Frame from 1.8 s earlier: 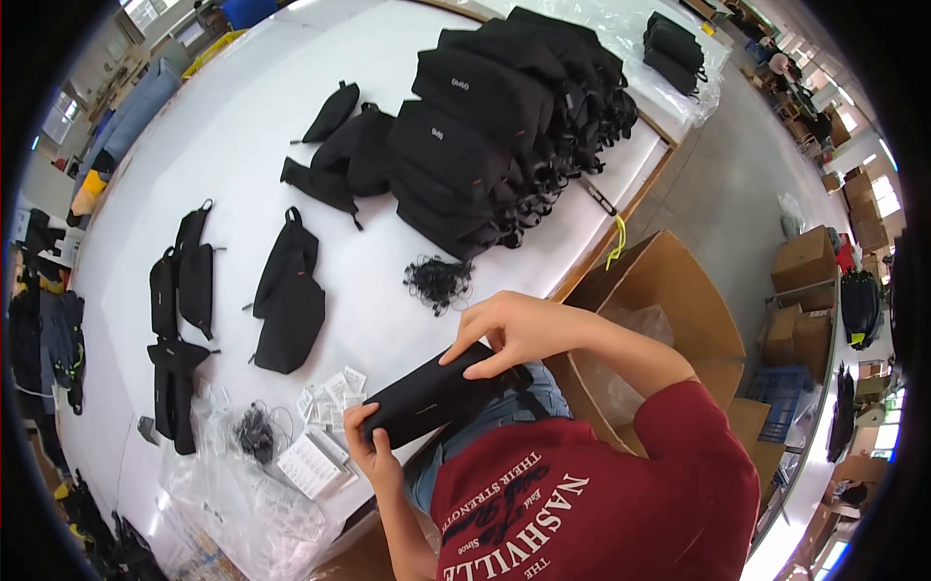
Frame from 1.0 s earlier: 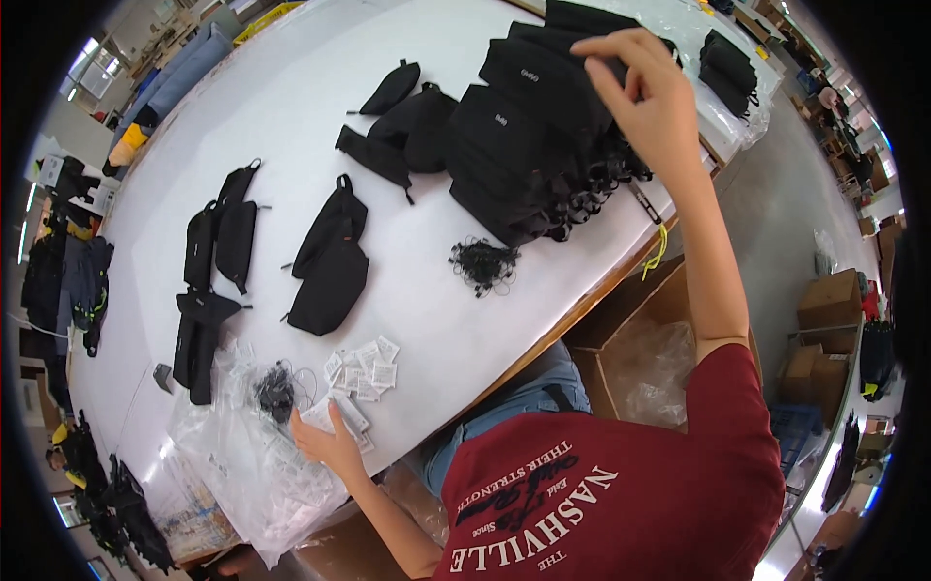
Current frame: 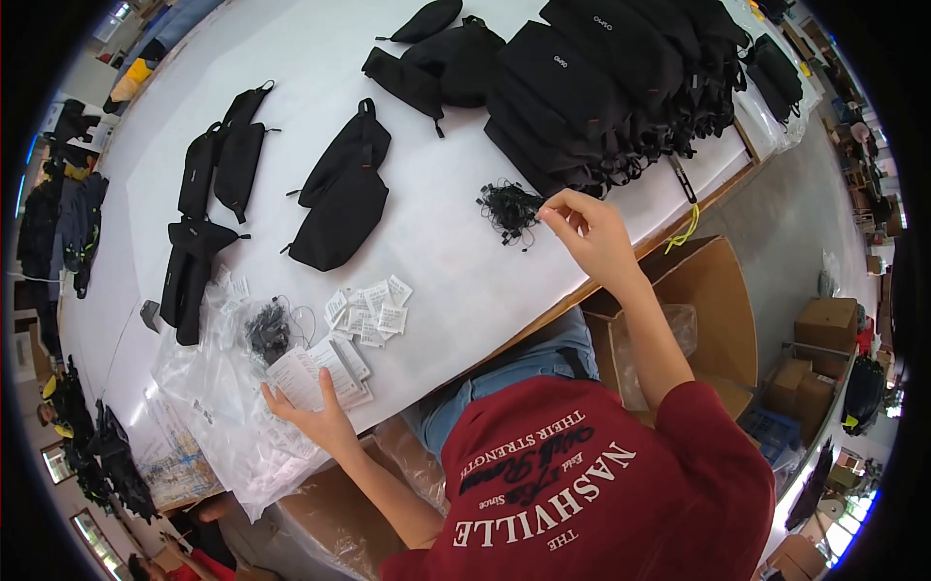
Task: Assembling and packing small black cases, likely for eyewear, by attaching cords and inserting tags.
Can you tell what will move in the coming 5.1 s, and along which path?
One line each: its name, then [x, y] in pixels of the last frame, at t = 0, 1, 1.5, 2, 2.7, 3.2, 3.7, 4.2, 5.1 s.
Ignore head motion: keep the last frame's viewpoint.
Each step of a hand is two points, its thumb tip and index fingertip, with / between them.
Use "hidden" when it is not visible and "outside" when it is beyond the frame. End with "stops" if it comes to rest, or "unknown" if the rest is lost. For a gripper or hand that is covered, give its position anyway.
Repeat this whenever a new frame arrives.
black zip pouch: [339, 221] [339, 221] [339, 221] [339, 221] [339, 221] [327, 232] [408, 247] [409, 280] [421, 282]
folded black and white hang tag: [298, 379] [437, 353] [439, 349] [436, 347] [468, 379] [475, 316] [468, 318] [462, 319] [484, 332]
thin black tag cord: [532, 218] [461, 287] [464, 319] [449, 326] [454, 352] [491, 299] [503, 275] [454, 328] [483, 332]
left hand: [322, 370]/[265, 383] [443, 357]/[427, 347] [452, 349]/[432, 333] [449, 346]/[435, 337] [448, 357]/[453, 355] [378, 173]/[361, 168] [462, 290]/[465, 269] [445, 341]/[439, 337] [470, 344]/[474, 344]
right hand: [544, 214]/[549, 218] [477, 283]/[490, 299] [467, 321]/[473, 330] [455, 336]/[460, 327] [464, 357]/[466, 352] [490, 309]/[491, 315] [504, 289]/[504, 291] [467, 333]/[461, 327] [502, 332]/[501, 317]

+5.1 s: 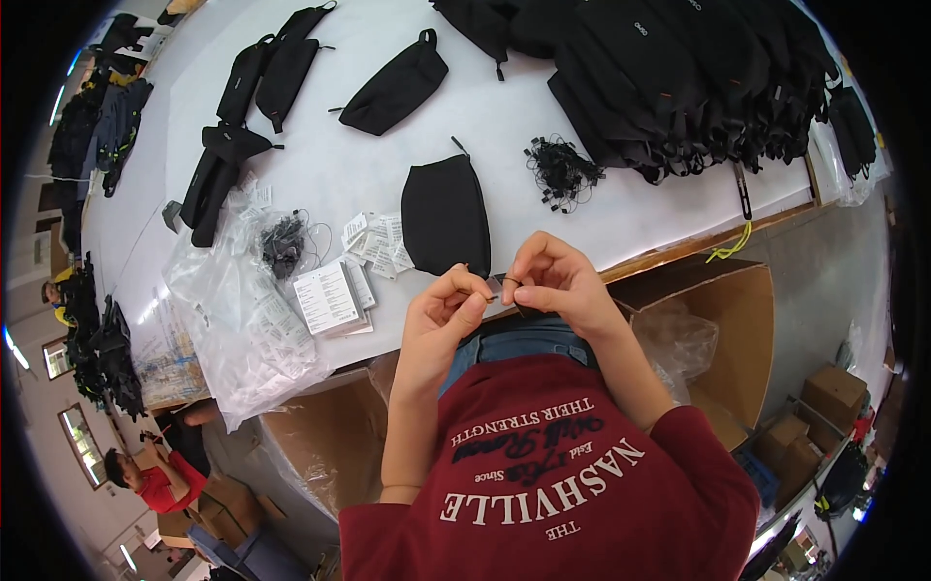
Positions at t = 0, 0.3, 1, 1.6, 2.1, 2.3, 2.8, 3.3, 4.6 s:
black zip pouch: [445, 218] [443, 218] [447, 218] [465, 227] [480, 245] [481, 243] [489, 278] [479, 281] [486, 265]
folded black and white hang tag: [498, 285] [500, 281] [516, 270] [537, 275] hidden hidden hidden hidden [654, 283]
thin black tag cord: [499, 286] [507, 298] [513, 293] [511, 317] hidden hidden hidden hidden [602, 257]
left hand: [482, 296]/[487, 297] [493, 301]/[495, 306] [512, 294]/[506, 297] [532, 329]/[523, 315] [572, 371]/[567, 369] [548, 343]/[563, 326] [475, 299]/[478, 292] [480, 303]/[483, 289] [497, 292]/[512, 267]
right hand: [519, 291]/[522, 275] [523, 282]/[517, 274] [524, 286]/[526, 271] [529, 320]/[531, 310] [517, 243]/[521, 261] [514, 250]/[524, 260] [520, 266]/[531, 259] [510, 279]/[518, 272] [635, 297]/[649, 255]

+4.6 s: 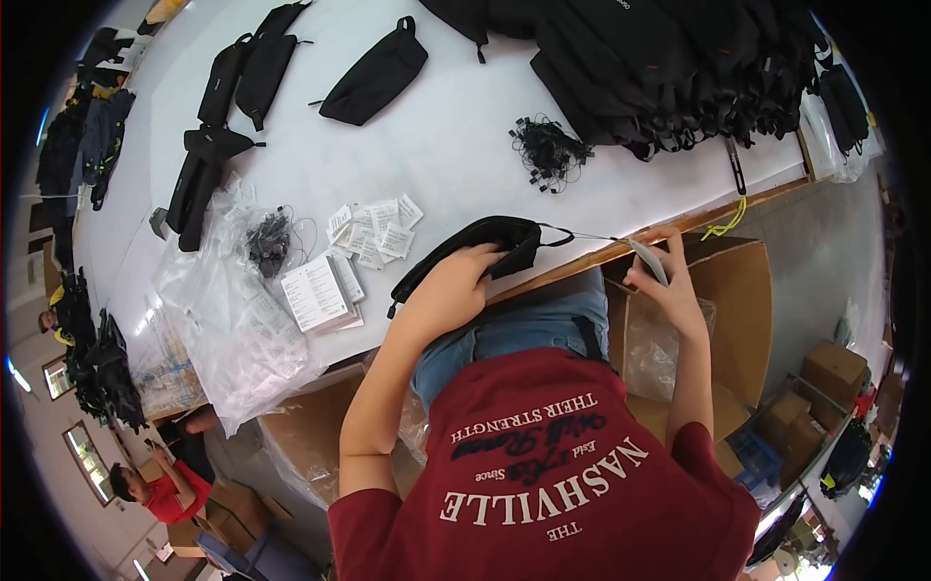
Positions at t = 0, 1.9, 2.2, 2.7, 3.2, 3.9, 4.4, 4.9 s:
black zip pouch: [473, 250] [455, 275] [461, 276] [446, 278] [447, 262] [454, 262] [436, 248] [452, 291]
left hand: [487, 278]/[501, 251] [457, 308]/[447, 292] [443, 270]/[433, 263] [399, 233]/[379, 232] [486, 300]/[475, 264] [484, 283]/[485, 271] [419, 269]/[365, 259] [454, 304]/[456, 266]
right hand: [629, 276]/[642, 233] [485, 304]/[500, 277] [492, 300]/[507, 281] [490, 300]/[511, 287] [495, 288]/[503, 272] [503, 244]/[510, 236] [496, 271]/[505, 256] [487, 255]/[468, 236]

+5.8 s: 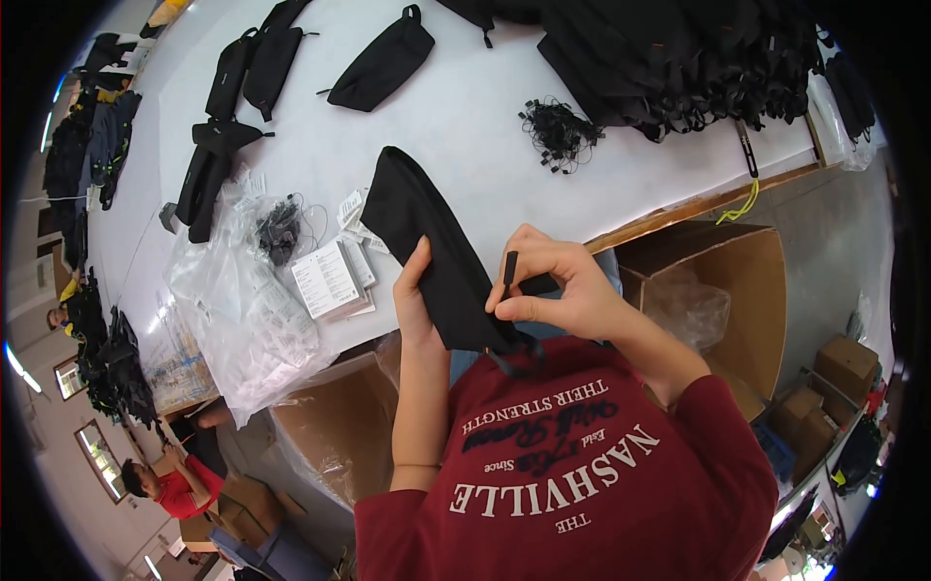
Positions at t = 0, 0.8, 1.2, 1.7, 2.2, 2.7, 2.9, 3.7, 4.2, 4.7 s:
black zip pouch: [436, 254] [463, 247] [493, 290] [616, 160] hidden hidden hidden hidden hidden hidden
folded black and white hang tag: [324, 279] [324, 279] [324, 279] [324, 279] [327, 261] [328, 264] [321, 264] [310, 260] [402, 259] [435, 265]
thin black tag cord: hidden hidden hidden hidden hidden hidden hidden [595, 173] [613, 132] [607, 157]
left hand: [408, 234]/[437, 240] [434, 246]/[455, 226] [434, 310]/[395, 257] [385, 280]/[379, 240] [338, 262]/[306, 251] [354, 263]/[295, 251] [346, 263]/[288, 254] [342, 269]/[271, 259] [405, 278]/[351, 241] [449, 279]/[428, 251]
right hand: [501, 317]/[502, 307] [523, 291]/[481, 253] [544, 293]/[522, 238] [709, 191]/[708, 134] unknown

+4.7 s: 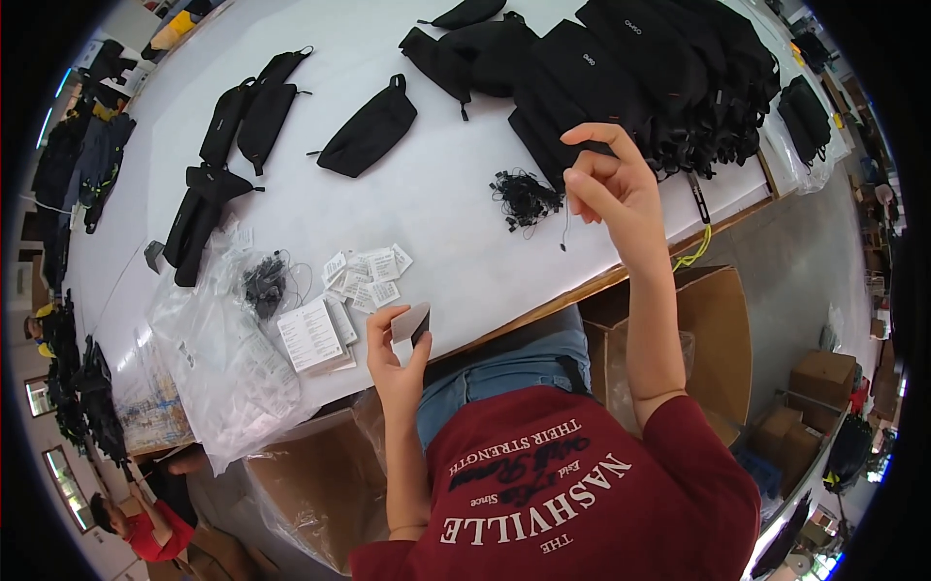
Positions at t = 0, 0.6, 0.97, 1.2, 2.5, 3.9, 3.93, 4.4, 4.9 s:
folded black and white hang tag: [413, 324] [457, 336] [465, 357] [461, 365] [448, 322] [480, 391] [481, 391] [508, 290] [465, 300]
thin black tag cord: [564, 225] [475, 313] [472, 324] [469, 334] [458, 294] [513, 366] [516, 365] [514, 270] [448, 300]
black zip pouch: [220, 183] [220, 183] [220, 183] [220, 183] [207, 179] [418, 209] [417, 208] [416, 222] [393, 242]
pair of black zip pouches: [189, 237] [189, 237] [189, 237] [189, 237] [210, 227] [421, 277] [423, 277] [366, 267] [366, 267]
left hand: [425, 337]/[406, 311] [463, 336]/[449, 319] [449, 339]/[452, 332] [459, 338]/[465, 335] [193, 194]/[202, 199] [445, 212]/[475, 176] [459, 216]/[486, 184] [461, 269]/[454, 257] [427, 306]/[422, 300]
right hand: [569, 177]/[567, 143] [481, 322]/[465, 282] [483, 323]/[479, 311] [478, 339]/[476, 330] [458, 287]/[467, 295] [514, 387]/[515, 385] [517, 387]/[519, 385] [513, 296]/[518, 296] [460, 305]/[457, 296]

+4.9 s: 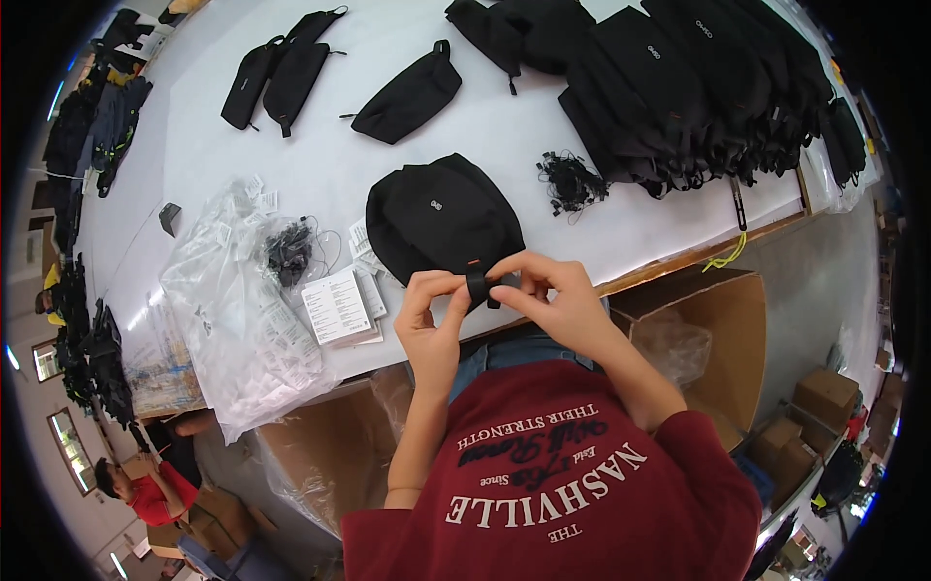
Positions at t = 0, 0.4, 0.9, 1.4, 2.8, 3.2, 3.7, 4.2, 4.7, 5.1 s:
folded black and white hang tag: [509, 283] [524, 292] hidden hidden hidden hidden [556, 316] [569, 322] [661, 219] [606, 180]
thin black tag cord: [492, 282] [497, 301] [511, 290] [511, 289] hidden hidden [549, 291] [544, 297] [593, 242] [581, 241]
black zip pouch: [441, 218] [440, 222] [464, 218] [478, 216] [501, 292] [505, 306] [484, 266] [489, 267] [493, 258] [498, 261]
left hand: [471, 287]/[466, 281] [470, 297]/[468, 292] [502, 293]/[498, 292] [500, 292]/[496, 294] [460, 312]/[468, 283] [457, 329]/[466, 309] [470, 313]/[468, 294] [471, 301]/[489, 283] stops
right hand: [505, 290]/[502, 279] [528, 279]/[534, 268] [519, 276]/[522, 282] [519, 273]/[521, 284] [529, 295]/[518, 278] [529, 308]/[531, 296] [534, 278]/[540, 225] [557, 333]/[547, 317] [652, 231]/[645, 229] [612, 168]/[599, 182]

